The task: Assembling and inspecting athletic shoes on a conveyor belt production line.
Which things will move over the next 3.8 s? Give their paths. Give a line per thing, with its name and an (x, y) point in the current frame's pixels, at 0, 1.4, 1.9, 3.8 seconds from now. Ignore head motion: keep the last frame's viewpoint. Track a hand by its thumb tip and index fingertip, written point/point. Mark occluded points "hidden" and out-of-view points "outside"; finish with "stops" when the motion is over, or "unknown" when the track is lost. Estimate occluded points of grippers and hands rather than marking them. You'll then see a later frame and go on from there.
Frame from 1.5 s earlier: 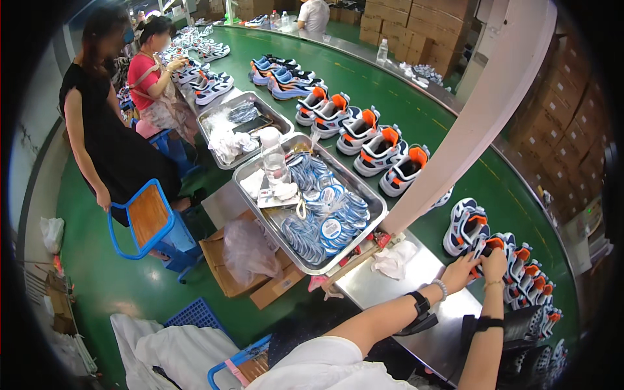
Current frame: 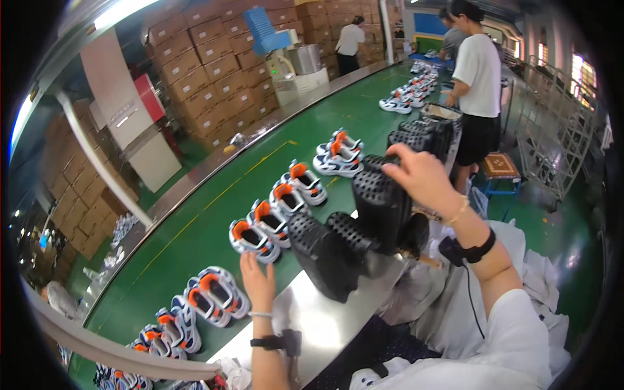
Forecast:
white, navy and orange sneaker: (253, 241) (243, 276) (246, 263) (225, 287)
white, navy and orange sneaker: (272, 222) (272, 222) (272, 222) (257, 236)
black perforated insole: (378, 190) (255, 274) (257, 248) hidden
left hand: (263, 266)/(250, 256) (273, 285)/(254, 279) (277, 280)/(251, 276) (272, 237)/(261, 234)
right hand: (381, 173)/(390, 167) (267, 271)/(283, 257) (257, 258)/(265, 245) (419, 151)/(418, 140)

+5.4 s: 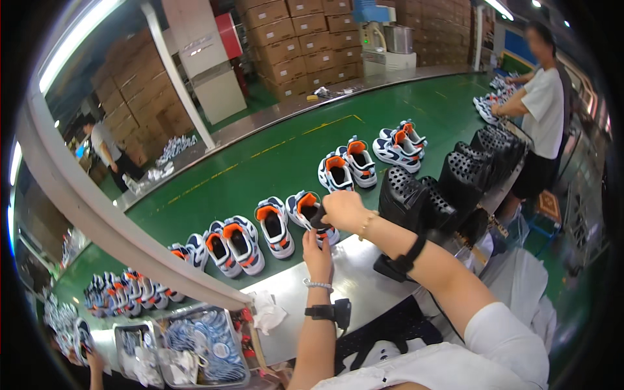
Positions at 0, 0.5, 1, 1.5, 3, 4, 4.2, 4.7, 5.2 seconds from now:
white, navy and orange sneaker: (308, 214) (301, 216) (296, 215) (298, 221) (273, 234) stops
white, navy and orange sneaker: (335, 175) (335, 175) (335, 175) (335, 175) (316, 212) (310, 216) (314, 215) (304, 212) (287, 222)
white, navy and orange sneaker: (360, 163) (360, 163) (360, 163) (360, 163) (360, 163) (360, 163) (360, 163) (360, 163) (344, 176)
black perforated insole: hidden hidden hidden hidden (375, 197) (322, 214) hidden hidden hidden
left hand: (324, 240)/(314, 228) (323, 244)/(311, 235) (322, 241)/(310, 231) (313, 234)/(303, 225) (333, 233)/(326, 223) (334, 241)/(322, 225) (336, 238)/(325, 225) (309, 232)/(302, 217) (342, 195)/(333, 175)
right hand: (325, 221)/(331, 211) (304, 219)/(306, 219) (296, 219)/(298, 219) (372, 277)/(361, 266) (396, 214)/(412, 201) (312, 219)/(325, 216) (317, 215)/(318, 211) (410, 210)/(408, 188) (491, 156)/(495, 145)

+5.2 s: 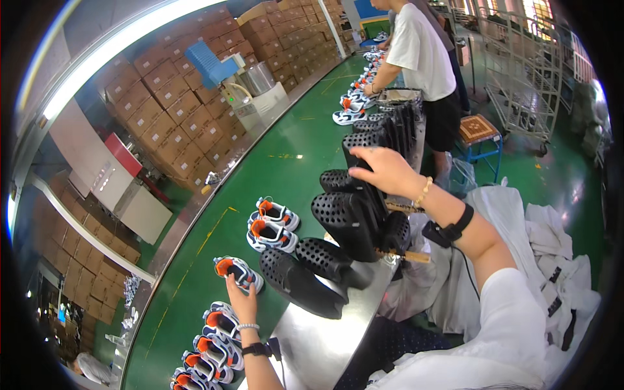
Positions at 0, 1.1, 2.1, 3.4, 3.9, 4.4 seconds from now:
white, navy and orange sneaker: (238, 274) (239, 292) (243, 297) (221, 332) stops
white, navy and orange sneaker: (270, 235) (270, 235) (270, 235) (270, 235) (255, 243) (253, 245)
white, navy and orange sneaker: (277, 214) (277, 214) (277, 214) (277, 214) (263, 221) (266, 220)
black perforated insole: (363, 151) (313, 113) hidden hidden hidden hidden
left hand: (250, 287)/(231, 275) (259, 288)/(247, 289) (267, 312)/(251, 310) (251, 305)/(235, 299) (287, 242)/(276, 226) (274, 231)/(269, 224)
right hand: (354, 173)/(355, 153) (333, 127)/(335, 121) (248, 295)/(249, 286) unknown

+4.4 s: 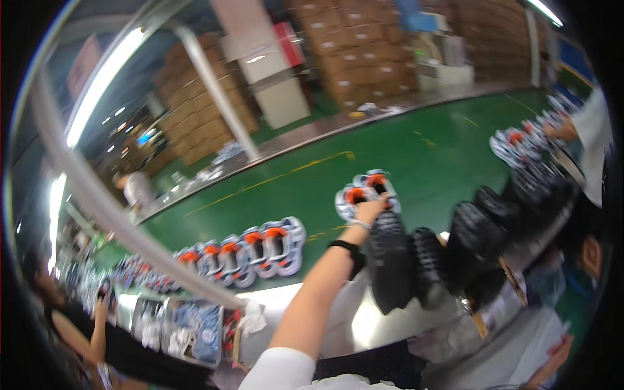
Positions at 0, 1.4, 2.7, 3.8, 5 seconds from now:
white, navy and orange sneaker: (353, 202) (313, 246) (307, 250) (304, 249) (271, 253)
white, navy and orange sneaker: (380, 190) (346, 227) (346, 227) (346, 227) (330, 235)
left hand: (381, 204)/(380, 194) (316, 239)/(312, 236) (314, 268)/(300, 249) (312, 277)/(307, 263) (334, 232)/(336, 228)
right hand: (568, 334)/(559, 333) (558, 334)/(547, 333) (477, 216)/(504, 217) (303, 253)/(310, 250) (498, 217)/(507, 201)

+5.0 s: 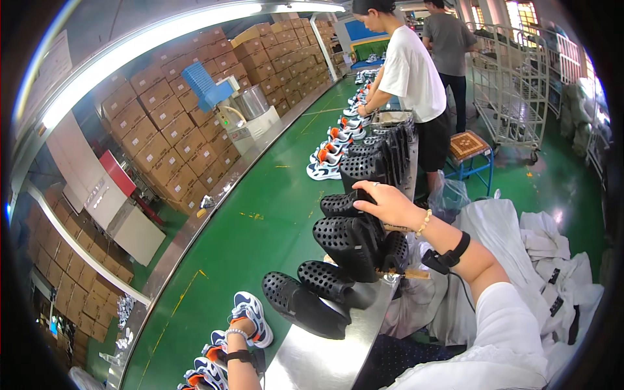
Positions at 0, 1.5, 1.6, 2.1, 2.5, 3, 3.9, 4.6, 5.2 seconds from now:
white, navy and orange sneaker: (253, 318) (236, 360) (231, 358) (222, 354) (217, 362) (209, 372) outside stops
black perforated insole: (343, 205) (239, 347) hidden hidden hidden hidden hidden hidden hidden
left hand: (254, 313)/(252, 310) (267, 360)/(251, 352) (267, 358)/(252, 352) (262, 356)/(246, 353) (267, 354)/(251, 350) (250, 355)/(237, 355) (273, 350)/(278, 349) (273, 347)/(269, 342) (268, 346)/(263, 343)
right hand: (357, 204)/(356, 186) (244, 347)/(243, 339) (243, 346)/(243, 343) (237, 344)/(240, 340) (238, 343)/(242, 340) (262, 331)/(262, 335) (252, 347)/(251, 358) (256, 336)/(250, 337) (261, 348)/(255, 342)

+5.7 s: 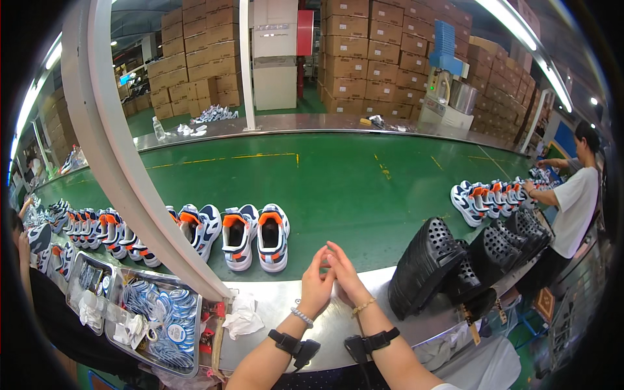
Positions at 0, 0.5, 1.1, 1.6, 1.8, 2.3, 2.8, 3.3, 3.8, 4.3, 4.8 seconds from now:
left hand: (331, 268)/(326, 248) (326, 263)/(331, 251) (350, 281)/(345, 256) (350, 280)/(343, 256) (350, 281)/(345, 263) (350, 279)/(348, 263) (348, 275)/(346, 260) (350, 278)/(351, 273) (354, 278)/(351, 261) (355, 280)/(347, 252) (353, 281)/(349, 256)
right hand: (328, 256)/(325, 245) (332, 255)/(328, 241) (331, 257)/(343, 235) (332, 257)/(348, 230) (331, 257)/(344, 233) (332, 257)/(329, 248) (330, 258)/(335, 240) (332, 257)/(361, 230) (339, 255)/(372, 228) (327, 267)/(334, 240) (323, 265)/(342, 233)

